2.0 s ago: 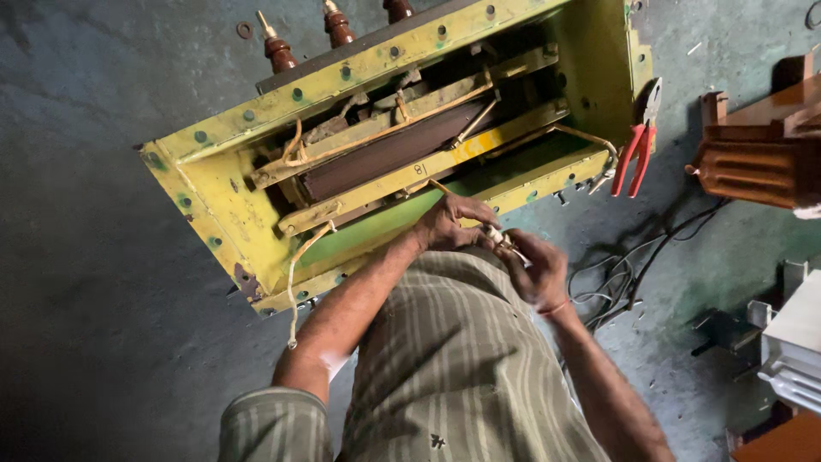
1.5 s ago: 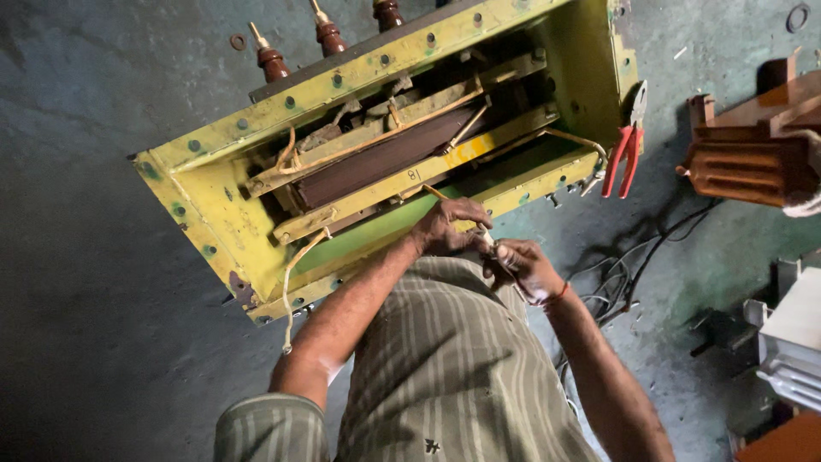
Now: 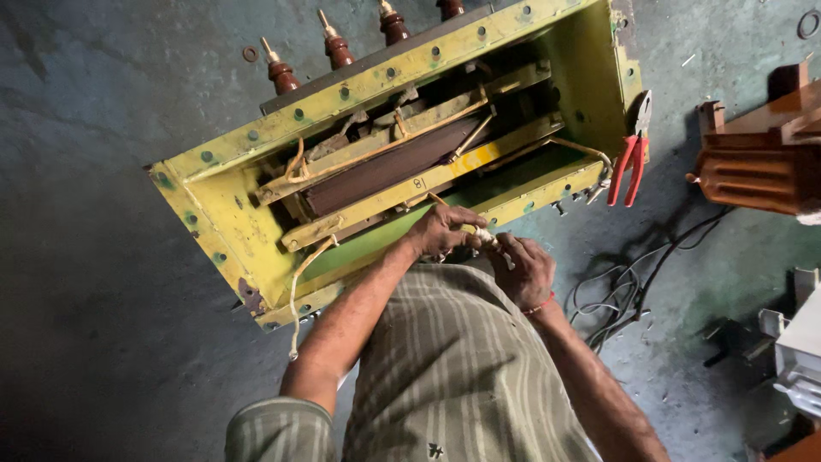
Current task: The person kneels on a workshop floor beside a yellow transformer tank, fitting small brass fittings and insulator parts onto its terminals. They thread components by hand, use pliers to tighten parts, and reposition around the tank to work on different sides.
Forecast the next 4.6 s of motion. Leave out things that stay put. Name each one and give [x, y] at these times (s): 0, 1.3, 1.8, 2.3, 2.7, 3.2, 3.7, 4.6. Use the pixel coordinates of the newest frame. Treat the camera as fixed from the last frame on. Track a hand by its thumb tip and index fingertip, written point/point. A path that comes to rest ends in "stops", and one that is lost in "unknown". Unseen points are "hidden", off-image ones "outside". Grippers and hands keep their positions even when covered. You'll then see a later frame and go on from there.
lead wire with taped brass stud: [485, 236] [473, 231] [472, 229] [470, 226] [470, 237] [467, 239] [467, 237] [470, 231]
left hand: [483, 247]/[490, 224] [477, 244]/[489, 215] [437, 187]/[442, 158] [442, 214]/[466, 208] [440, 199]/[458, 197] [463, 207]/[474, 186] [473, 243]/[481, 220] [468, 239]/[476, 220]
right hand: [490, 251]/[499, 239] [479, 247]/[488, 233] [481, 244]/[481, 227] [476, 238]/[471, 244] [475, 246]/[473, 238] [479, 248]/[469, 256] [475, 239]/[466, 255] [468, 239]/[461, 230]

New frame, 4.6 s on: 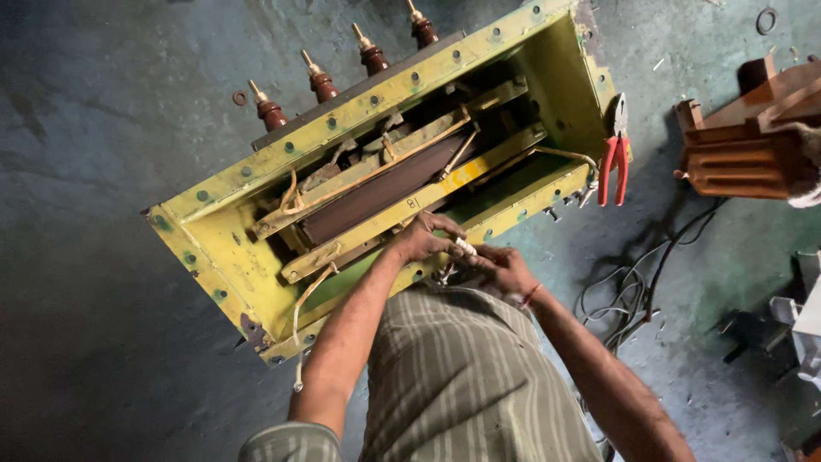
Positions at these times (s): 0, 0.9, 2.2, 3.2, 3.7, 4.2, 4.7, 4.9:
brass terminal stud: [459, 153] [459, 153] [459, 153] [459, 153] [455, 148] [460, 185] [469, 239] [473, 267]
lead wire with white end: [296, 314] [296, 314] [296, 314] [296, 314] [296, 314] [296, 314] [280, 312] [271, 309]
left hand: [464, 254]/[470, 235] [412, 206]/[412, 201] [412, 234]/[408, 226] [385, 292]/[381, 285] [378, 358]/[372, 352] [310, 340]/[283, 330] [312, 297]/[307, 291] [312, 297]/[312, 294]
right hand: [465, 254]/[457, 246] [459, 247]/[457, 238] [459, 248]/[454, 254] [470, 195]/[468, 183] [432, 180]/[417, 165] [434, 173]/[422, 166] [470, 235]/[463, 215] [477, 267]/[471, 249]

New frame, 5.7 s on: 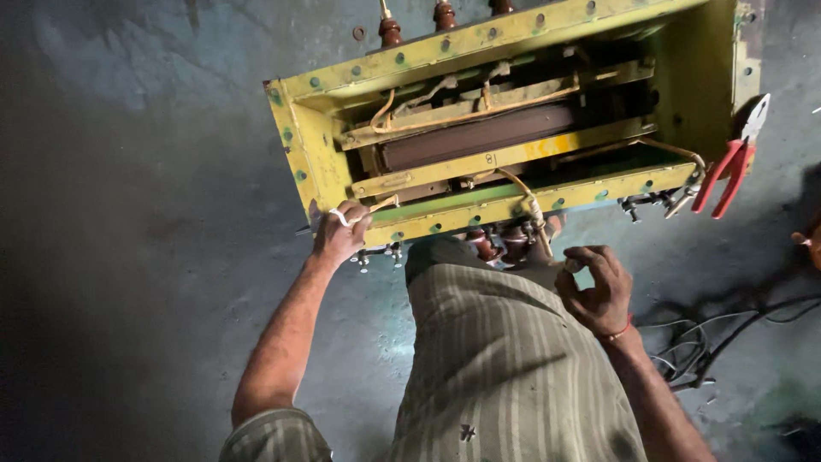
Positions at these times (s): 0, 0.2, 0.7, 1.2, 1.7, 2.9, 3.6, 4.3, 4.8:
brass terminal stud: [564, 266] [534, 262] [470, 282] [500, 327] [486, 407] [323, 297] [270, 263] [259, 291] [303, 286]
lead wire with white end: [348, 221] [357, 220] [382, 208] [381, 206] [349, 164] [366, 238] stops
left hand: [368, 218]/[367, 213] [371, 218]/[371, 213] [367, 226]/[376, 212] [363, 209]/[361, 205] [363, 198]/[367, 188] [315, 296]/[327, 285] [291, 263]/[302, 269] [276, 276]/[289, 283] [298, 286]/[321, 280]
right hand: [566, 267]/[569, 250] [540, 271]/[543, 255] [477, 288]/[480, 276] [507, 335]/[515, 328] [489, 405]/[501, 403] [358, 303]/[356, 297] [304, 282]/[302, 276] [292, 308]/[296, 299] [324, 309]/[328, 302]

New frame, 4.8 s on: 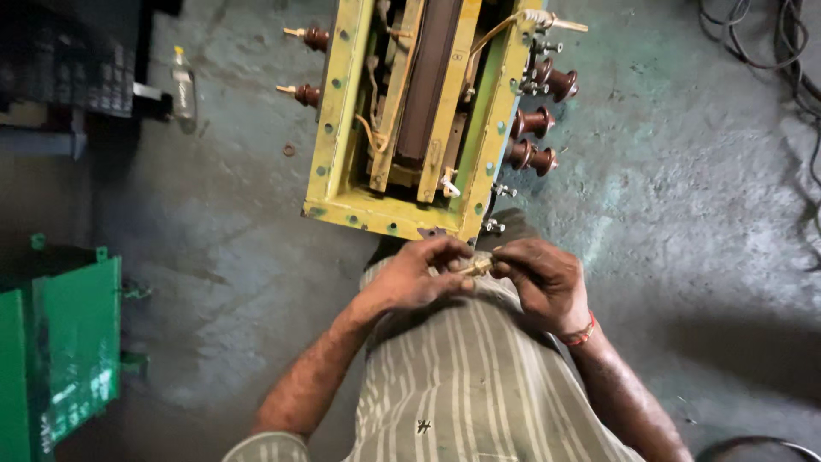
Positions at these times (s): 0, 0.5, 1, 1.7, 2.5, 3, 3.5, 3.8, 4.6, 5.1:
brass terminal stud: [472, 268] [494, 274] [512, 264] [524, 274] [362, 193] [464, 213] [480, 217] [480, 215] [448, 239] [438, 246]
lead wire with white end: [448, 184] [448, 184] [448, 184] [448, 184] [448, 184] [455, 182] [454, 183] [450, 185] [461, 197] [466, 198]
small metal bolt: hidden [518, 270] [557, 281] [627, 288] [545, 240] [504, 216] [508, 227] [507, 232] [468, 234] [453, 243]
left hand: [469, 281]/[473, 260] [487, 269]/[495, 268] [512, 300]/[511, 259] [533, 301]/[535, 273] [401, 202]/[397, 180] [492, 226]/[496, 219] [506, 241]/[512, 230] [504, 240]/[505, 233] [450, 251]/[459, 231] [441, 256]/[448, 238]
right hand: [503, 265]/[498, 256] [530, 269]/[527, 260] [567, 287]/[566, 278] [628, 292]/[646, 277] [547, 249]/[554, 238] [511, 226]/[516, 215] [520, 238]/[526, 228] [513, 239]/[520, 226] [478, 241]/[478, 232] [462, 244]/[460, 236]

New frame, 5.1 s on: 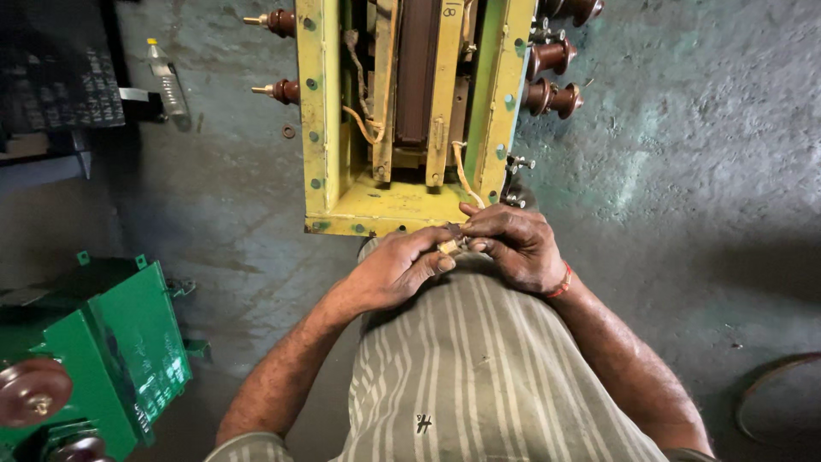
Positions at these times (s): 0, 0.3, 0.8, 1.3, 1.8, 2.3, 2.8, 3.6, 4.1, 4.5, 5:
brass terminal stud: [448, 248] [443, 248] [444, 247] [432, 252] [425, 250] [427, 239] [431, 237] [418, 234] [414, 232] [419, 227] [424, 216]
lead wire with white end: [472, 194] [472, 192] [469, 191] [468, 190] [465, 187] [462, 179] [462, 176] [469, 179] [471, 178] [466, 173] [466, 163]
left hand: [452, 261]/[458, 236] [445, 263]/[451, 239] [440, 255]/[440, 234] [456, 261]/[450, 240] [449, 264]/[438, 236] [450, 257]/[439, 231] [448, 244]/[439, 216] [426, 246]/[417, 230] [424, 243]/[418, 224] [416, 239]/[425, 230] [430, 223]/[433, 211]
right hand: [474, 241]/[470, 234] [470, 241]/[464, 235] [468, 242]/[458, 234] [449, 245]/[444, 245] [440, 242]/[443, 238] [437, 230]/[439, 230] [434, 230]/[437, 230] [427, 229]/[435, 229] [425, 229]/[436, 226] [430, 226]/[431, 215] [437, 213]/[440, 208]

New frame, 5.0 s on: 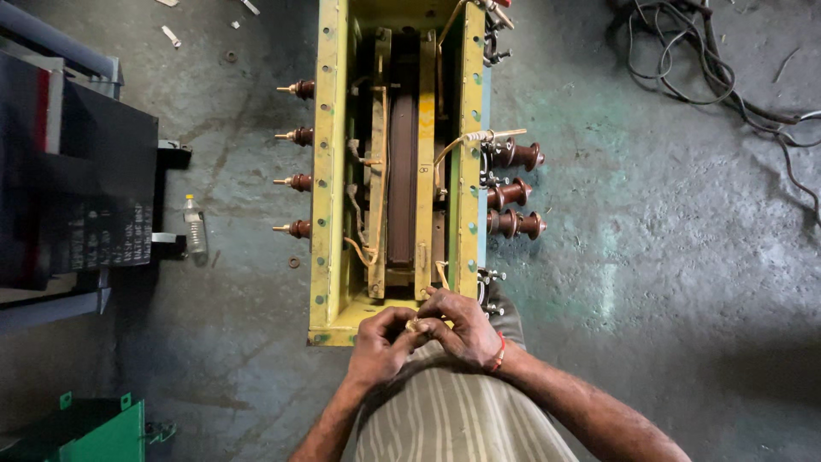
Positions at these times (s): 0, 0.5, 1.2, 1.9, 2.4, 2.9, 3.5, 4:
red-handled pliers: [502, 4] [502, 4] [502, 4] outside [527, 269] [526, 346] [493, 350] [480, 361]
brass terminal stud: [413, 326] [413, 328] [404, 341] hidden hidden [461, 324] [455, 334] hidden
lead wire with white end: [445, 281] [444, 279] [446, 302] hidden hidden [480, 292] [485, 298] [473, 304]
left hand: [419, 333]/[421, 322] [424, 335]/[413, 326] [422, 344]/[437, 339] unknown
right hand: [423, 321]/[425, 317] [422, 319]/[421, 315] [491, 84]/[486, 62] outside [523, 289]/[528, 274] [525, 368]/[535, 365] [519, 383]/[512, 362] [520, 372]/[513, 325]

